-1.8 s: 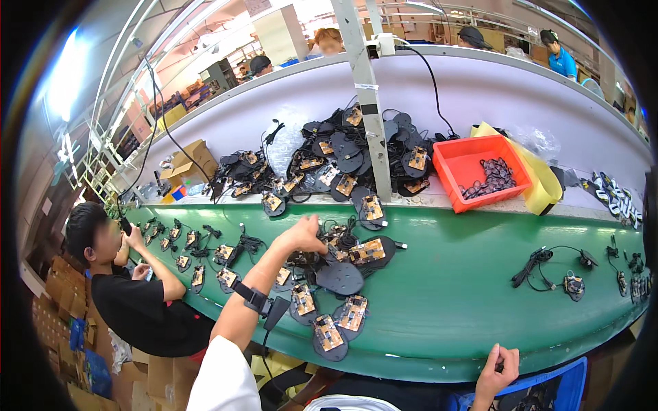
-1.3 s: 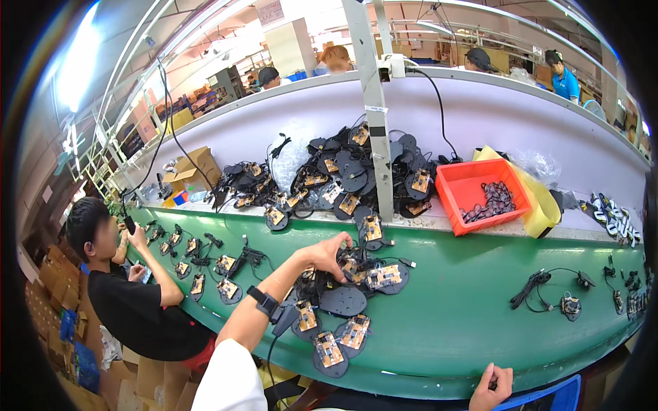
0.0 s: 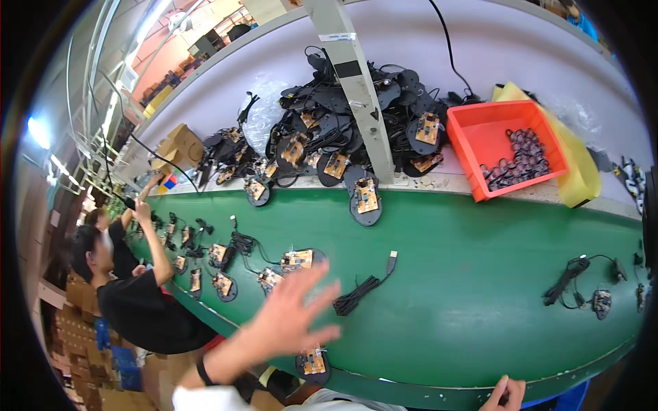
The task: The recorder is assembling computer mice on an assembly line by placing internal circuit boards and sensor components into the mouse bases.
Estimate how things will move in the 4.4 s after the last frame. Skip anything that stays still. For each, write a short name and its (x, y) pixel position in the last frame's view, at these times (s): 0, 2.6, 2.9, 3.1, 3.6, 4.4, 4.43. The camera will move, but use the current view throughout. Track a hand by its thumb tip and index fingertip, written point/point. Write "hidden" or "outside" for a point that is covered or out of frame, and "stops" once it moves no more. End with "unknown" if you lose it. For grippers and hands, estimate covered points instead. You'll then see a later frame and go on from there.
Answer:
clear plastic bag: (571, 115) (588, 187) (611, 143) (608, 128) (596, 127) (485, 122) (486, 126)
long black strip with yellow backing: (576, 166) hidden (574, 293) (559, 241) (521, 251) (458, 278) (461, 277)
right hand: (502, 376)/(502, 379) (608, 206)/(611, 209) (631, 135)/(633, 148) (628, 124)/(629, 133) (626, 121)/(630, 127) (486, 146)/(489, 118) (479, 155)/(480, 125)

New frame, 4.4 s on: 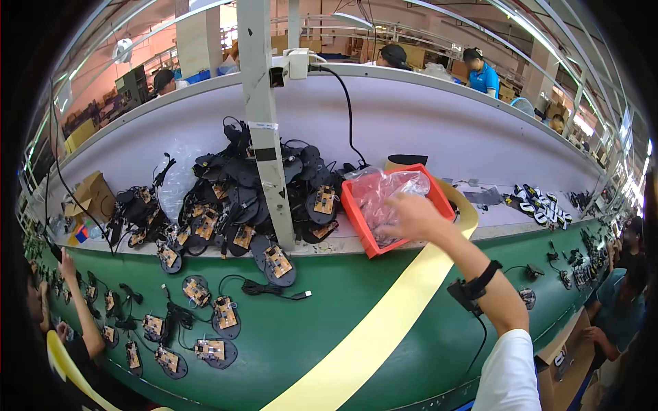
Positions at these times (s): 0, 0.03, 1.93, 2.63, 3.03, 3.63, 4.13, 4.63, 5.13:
clear plastic bag: (389, 197) (390, 200) (390, 200) (390, 200) (388, 200) (409, 166) (465, 140) (575, 334) hidden
long black strip with yellow backing: (375, 329) (377, 327) hidden hidden (282, 390) (268, 358) (270, 362) (304, 381) (372, 393)

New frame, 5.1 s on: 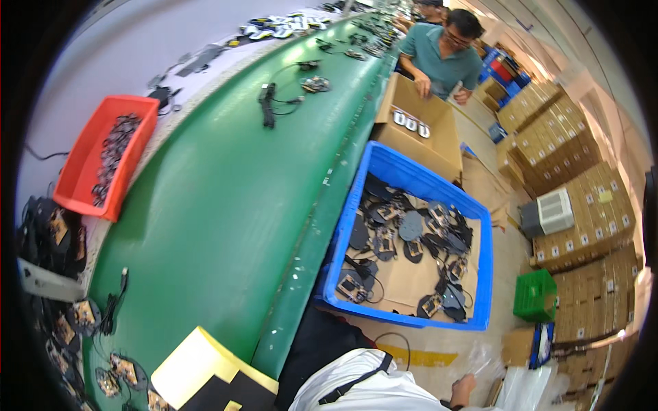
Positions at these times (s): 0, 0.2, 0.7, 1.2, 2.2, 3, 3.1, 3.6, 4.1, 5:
red plastic tray of scroll wheels: (106, 156) (106, 156) (106, 156) (106, 156) (146, 189) (390, 266) (385, 270) (388, 255) (388, 255) (375, 283)
long black strip with yellow backing: (214, 380) (207, 386) outside outside outside (215, 409) (215, 410) (211, 400) (217, 402) outside
blue plastic crate: (409, 241) (409, 241) (409, 241) (409, 241) (409, 241) (409, 241) (409, 241) (409, 241) (441, 250) (400, 315)
left hand: (230, 406)/(228, 398) (222, 410)/(220, 402) outside outside outside outside outside outside outside outside
right hand: (469, 373)/(467, 375) (455, 346)/(454, 351) (110, 193)/(104, 177) (107, 108)/(117, 107) (177, 278)/(151, 274) (417, 352)/(409, 343) (404, 354)/(394, 345) (400, 337)/(398, 314) (490, 332)/(498, 321) (414, 288)/(414, 268)

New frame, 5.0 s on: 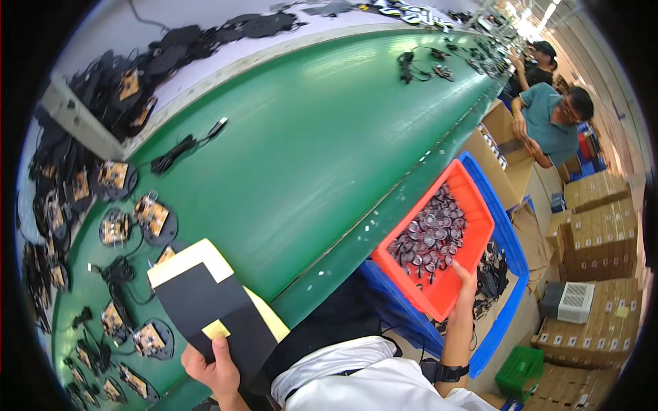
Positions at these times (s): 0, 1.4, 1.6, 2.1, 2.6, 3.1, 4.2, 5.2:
red plastic tray of scroll wheels: (436, 238) (308, 387) stops
long black strip with yellow backing: (214, 308) (236, 333) (231, 381) (155, 393) outside (114, 401) (176, 403) (235, 384)
black mouse base with circuit board and cable: (115, 227) (115, 227) (115, 227) (115, 227) (89, 251) (122, 344) (174, 346) (131, 297)
black mouse base with circuit board and cable: (154, 219) (154, 219) (154, 219) (154, 219) (154, 219) hidden (202, 232) (244, 225)
black mouse base with circuit board and cable: (115, 321) (115, 321) (115, 321) (115, 321) (121, 334) hidden (90, 305) (90, 305)
black mouse base with circuit board and cable: (152, 339) (152, 339) (152, 339) (154, 360) (120, 386) (106, 389) (104, 366) (104, 366)
left hand: (215, 333)/(216, 333) (229, 373)/(214, 353) outside/(227, 396) (158, 408)/(153, 410) outside (98, 396)/(93, 389) outside outside/(208, 392)
right hand: (462, 260)/(464, 248) (405, 283)/(405, 265) (311, 325)/(307, 314) (104, 310)/(86, 292) (69, 322)/(52, 314) unknown

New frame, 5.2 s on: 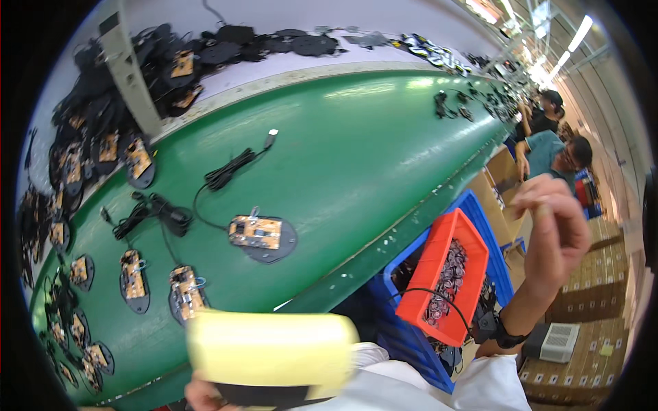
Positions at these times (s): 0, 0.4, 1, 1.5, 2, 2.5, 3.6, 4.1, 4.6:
red plastic tray of scroll wheels: (444, 277) (444, 277) (467, 280) (459, 265) (495, 235) (423, 191) (400, 130) (282, 59) (296, 70)
long black strip with yellow backing: (269, 365) (322, 290) (345, 280) (318, 271) (241, 279) (195, 297) (177, 323) (136, 322) (138, 325)
black mouse base with circuit board and cable: (187, 294) (187, 294) (187, 294) (184, 282) (171, 279) (151, 297) (148, 302) (129, 317) (128, 320)
left hand: (240, 394)/(236, 373) (299, 309)/(293, 288) (340, 299)/(324, 290) (297, 285)/(285, 285) (221, 290)/(210, 287) (180, 316)/(171, 316) (161, 340)/(152, 340) (129, 350)/(124, 349) (133, 353)/(125, 350)
right hand: (532, 213)/(528, 197) (505, 268)/(505, 269) (488, 314)/(500, 307) (469, 303)/(476, 294) (500, 286)/(512, 270) (476, 240)/(478, 224) (463, 179)/(453, 169) (283, 69)/(283, 77) (316, 71)/(317, 77)

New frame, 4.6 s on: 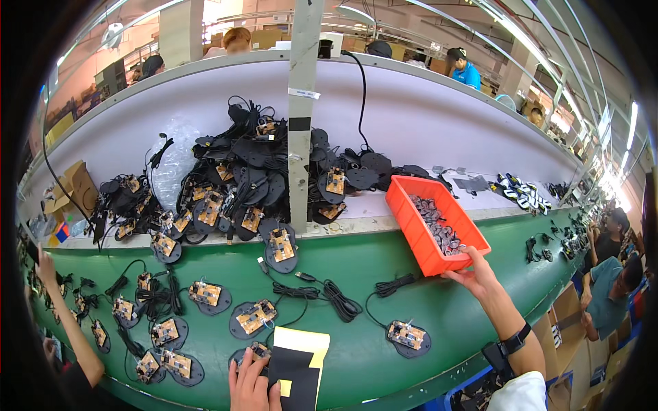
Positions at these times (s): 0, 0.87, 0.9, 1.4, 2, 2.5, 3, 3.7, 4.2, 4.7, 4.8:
red plastic tray of scroll wheels: (436, 224) (411, 290) (396, 289) (406, 237) (397, 207) stops
long black strip with yellow backing: (296, 370) (243, 379) (240, 383) (239, 381) (252, 361) (273, 401) (263, 406) outside outside outside outside
black mouse base with circuit board and cable: (253, 317) (253, 317) (253, 317) (253, 317) (253, 317) (253, 317) (253, 317) (253, 317) (299, 316) (324, 386) (319, 388)
black mouse base with circuit board and cable: (408, 338) (408, 338) (408, 338) (408, 338) (408, 338) (408, 338) (337, 384) outside stops
black mouse base with circuit board and cable: (254, 358) (213, 371) (211, 373) (194, 366) (221, 335) (262, 390) outside stops
black mouse base with circuit board and cable: (181, 367) (181, 367) (181, 367) (181, 367) (181, 367) (181, 367) (210, 354) (268, 382) (221, 374) (174, 380) (174, 380)
left hand: (274, 385)/(268, 381) (226, 385)/(219, 381) (223, 385)/(216, 380) (219, 392)/(213, 388) (233, 380)/(224, 377) (257, 402)/(247, 404) (250, 403)/(235, 403) outside outside outside outside
right hand: (463, 248)/(459, 247) (453, 350)/(470, 325) (437, 348)/(460, 321) (474, 260)/(463, 253) (382, 237)/(390, 216) (391, 281)/(403, 236) (365, 408)/(371, 391) (365, 349)/(368, 325) (281, 338)/(283, 316) outside/(309, 385) outside/(323, 383)

